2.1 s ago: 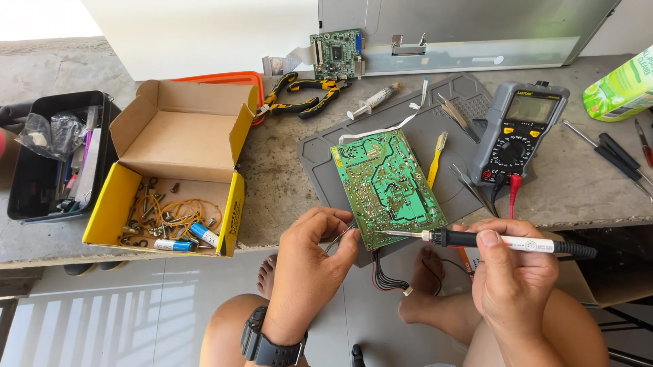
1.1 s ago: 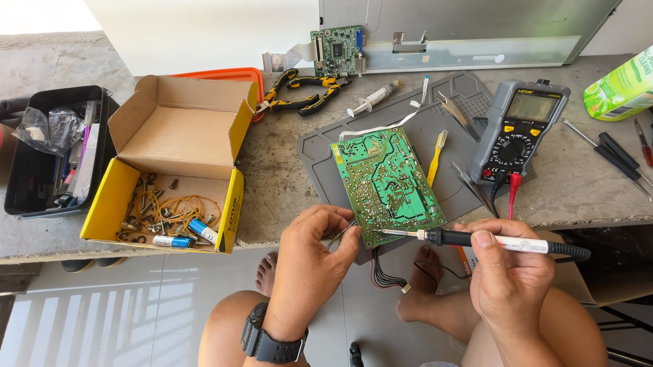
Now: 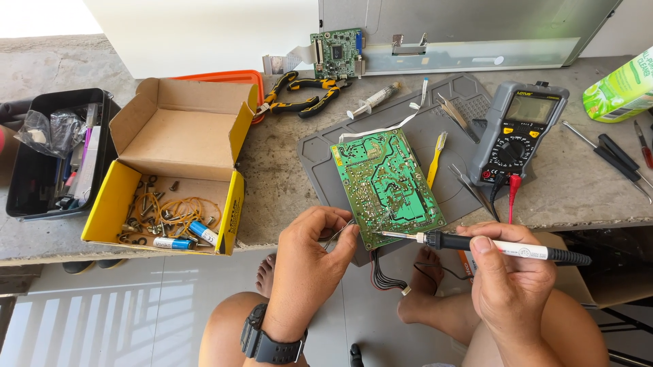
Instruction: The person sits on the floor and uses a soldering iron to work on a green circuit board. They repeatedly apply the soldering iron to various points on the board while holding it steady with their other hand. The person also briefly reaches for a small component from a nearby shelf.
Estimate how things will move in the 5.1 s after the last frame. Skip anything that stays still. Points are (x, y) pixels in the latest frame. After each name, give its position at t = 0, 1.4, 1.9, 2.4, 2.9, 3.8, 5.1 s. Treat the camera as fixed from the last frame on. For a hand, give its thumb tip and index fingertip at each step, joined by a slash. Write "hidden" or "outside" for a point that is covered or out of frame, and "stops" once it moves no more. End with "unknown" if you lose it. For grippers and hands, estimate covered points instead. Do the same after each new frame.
black and white soldering iron: (483, 244) (483, 251) (478, 254) (481, 257) stops
right hand: (482, 240)/(477, 235) (482, 248)/(476, 240) (480, 252)/(478, 246) (483, 256)/(481, 248) (485, 258)/(483, 249) (487, 258)/(486, 250) (483, 264)/(484, 249)

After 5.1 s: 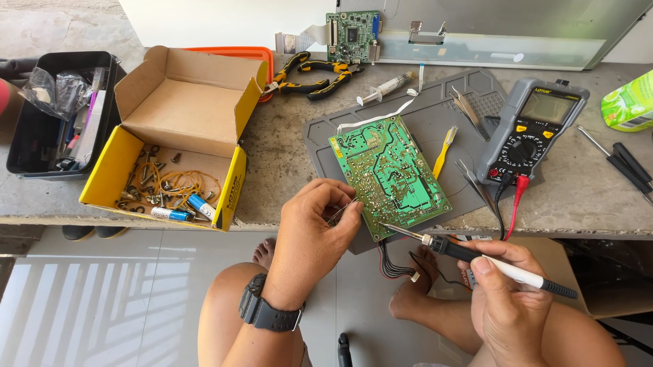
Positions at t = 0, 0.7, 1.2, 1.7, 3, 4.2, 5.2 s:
black and white soldering iron: (480, 258) (481, 254) (483, 254) (482, 253) (481, 269) stops
right hand: (481, 263)/(483, 248) (487, 254)/(482, 249) (491, 253)/(485, 251) (490, 253)/(484, 252) (474, 279)/(482, 267) (467, 286)/(473, 282) (469, 285)/(474, 280)

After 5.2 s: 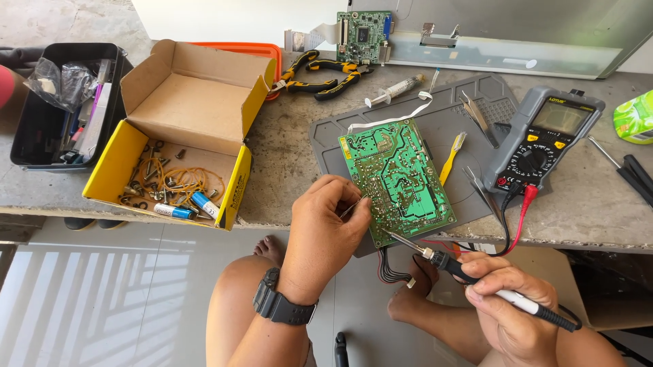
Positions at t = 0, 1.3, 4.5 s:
black and white soldering iron: (482, 282) (510, 251) (627, 365)
left hand: (364, 203)/(355, 215) (309, 185)/(294, 164) outside
right hand: (474, 296)/(479, 292) (517, 265)/(519, 244) unknown

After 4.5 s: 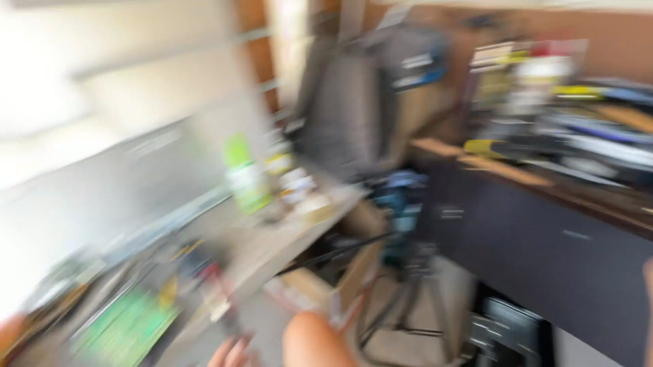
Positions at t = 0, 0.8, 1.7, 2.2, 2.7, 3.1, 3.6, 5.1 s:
black and white soldering iron: (230, 319) outside outside outside outside outside outside (239, 250)
left hand: (281, 313)/(281, 299) outside outside outside outside outside outside outside

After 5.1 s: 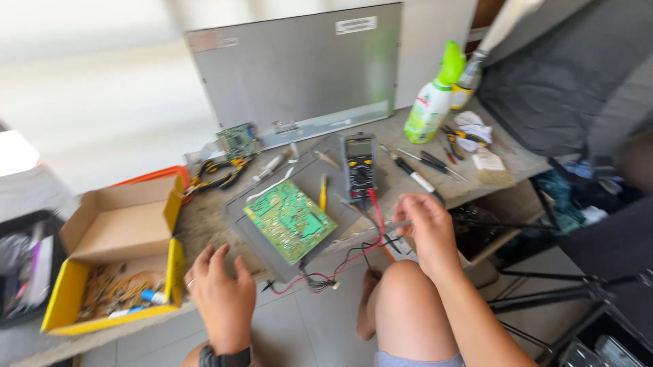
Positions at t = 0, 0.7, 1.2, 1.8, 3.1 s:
dark metal tweezers: (354, 207) (346, 200) (347, 205) (336, 236) (337, 242)
left hand: (237, 260)/(226, 247) (223, 271)/(215, 254) (227, 273)/(220, 257) (282, 268)/(282, 263) (294, 264)/(298, 274)
right hand: (409, 203)/(402, 202) (347, 211)/(347, 205) (350, 217)/(348, 207) (343, 244)/(339, 232) (331, 250)/(337, 237)

